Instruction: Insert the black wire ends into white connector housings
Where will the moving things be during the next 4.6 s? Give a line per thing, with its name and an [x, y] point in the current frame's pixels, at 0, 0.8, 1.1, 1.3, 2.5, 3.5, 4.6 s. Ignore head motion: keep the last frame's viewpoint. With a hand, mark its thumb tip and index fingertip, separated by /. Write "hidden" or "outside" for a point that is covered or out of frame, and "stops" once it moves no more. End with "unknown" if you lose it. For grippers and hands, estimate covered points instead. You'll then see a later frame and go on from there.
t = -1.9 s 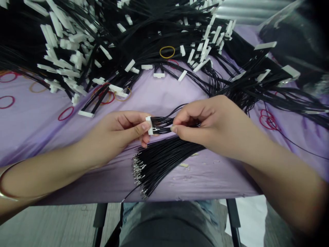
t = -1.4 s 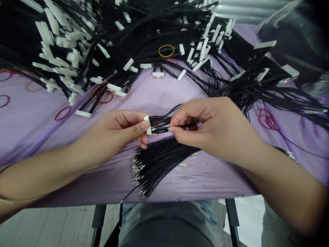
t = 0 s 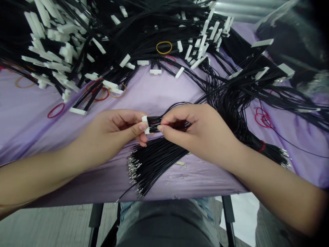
white connector with black wires: [147, 125] [147, 127] [147, 128] [147, 127] [140, 111] [143, 122] [144, 121]
few black wires with metal tips: [158, 127] [155, 130] [153, 130] [152, 130] [151, 132] [166, 122] [164, 124]
left hand: [151, 127]/[154, 137] [153, 130]/[154, 133] [156, 131]/[154, 134] [160, 131]/[153, 133] [146, 110]/[146, 116] [150, 121]/[151, 127] [152, 121]/[150, 132]
right hand: [164, 129]/[163, 135] [157, 131]/[159, 137] [156, 131]/[159, 138] [154, 130]/[157, 137] [159, 135]/[154, 139] [176, 127]/[177, 135] [172, 129]/[171, 134]

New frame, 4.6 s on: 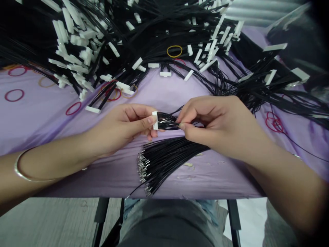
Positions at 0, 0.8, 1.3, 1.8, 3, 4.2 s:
white connector with black wires: [156, 120] [157, 122] [157, 122] [157, 123] [156, 123] [149, 109]
few black wires with metal tips: [175, 123] [173, 125] [173, 124] [174, 125] [166, 125] [167, 128]
left hand: [164, 120]/[161, 131] [161, 123]/[161, 136] [161, 122]/[161, 135] [161, 124]/[163, 135] [162, 123]/[163, 131] [159, 107]/[154, 114]
right hand: [183, 129]/[182, 134] [181, 130]/[181, 134] [181, 130]/[182, 135] [181, 130]/[182, 136] [170, 126]/[169, 134] [176, 131]/[172, 135]

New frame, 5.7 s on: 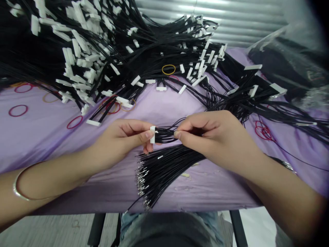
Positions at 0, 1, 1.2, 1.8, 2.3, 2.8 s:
few black wires with metal tips: [171, 132] [163, 131] [163, 133] [161, 134] [165, 129] [169, 129]
left hand: [156, 135]/[160, 139] [157, 136]/[161, 145] [157, 137]/[161, 145] [160, 136]/[160, 143] [162, 132]/[161, 137] [158, 129]/[159, 134]
right hand: [179, 136]/[178, 145] [170, 134]/[169, 135] [168, 133]/[167, 138] [164, 137]/[163, 139] [164, 135]/[161, 129] [173, 133]/[168, 136]

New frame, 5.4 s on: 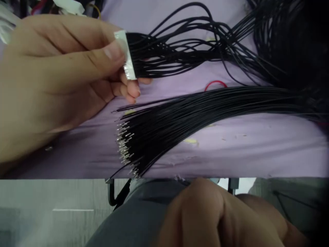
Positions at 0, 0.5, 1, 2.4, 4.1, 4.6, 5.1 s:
white connector with black wires: hidden [127, 61] hidden outside hidden hidden hidden
red-banded bundle of black wires: [193, 115] [193, 115] [193, 115] [192, 87] hidden [255, 87] [255, 87]

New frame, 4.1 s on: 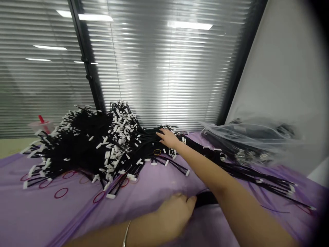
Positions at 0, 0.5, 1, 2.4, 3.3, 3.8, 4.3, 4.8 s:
white connector with black wires: hidden hidden [181, 154] [154, 177] [164, 197] stops
right hand: [159, 141]/[157, 135] [179, 135]/[177, 135] [182, 159]/[185, 160] [174, 208]/[174, 209] [176, 198]/[175, 200] [175, 197]/[176, 203] stops

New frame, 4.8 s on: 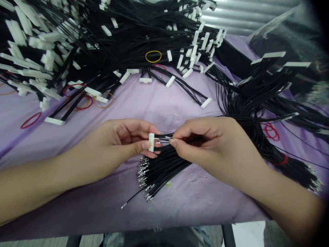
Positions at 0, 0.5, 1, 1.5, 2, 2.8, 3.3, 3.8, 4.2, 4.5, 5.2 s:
few black wires with metal tips: [166, 140] [167, 141] [167, 142] [167, 142] [167, 141] [167, 143] [167, 142] [165, 140] [163, 141] [161, 141] [157, 141]
right hand: [174, 143]/[173, 152] [174, 144]/[174, 153] [174, 146]/[175, 154] [174, 147]/[175, 154] [174, 145]/[174, 153] [174, 149]/[174, 157] [176, 146]/[176, 154] [173, 144]/[174, 154] [169, 144]/[169, 150] [167, 143]/[167, 149] [160, 146]/[159, 149]

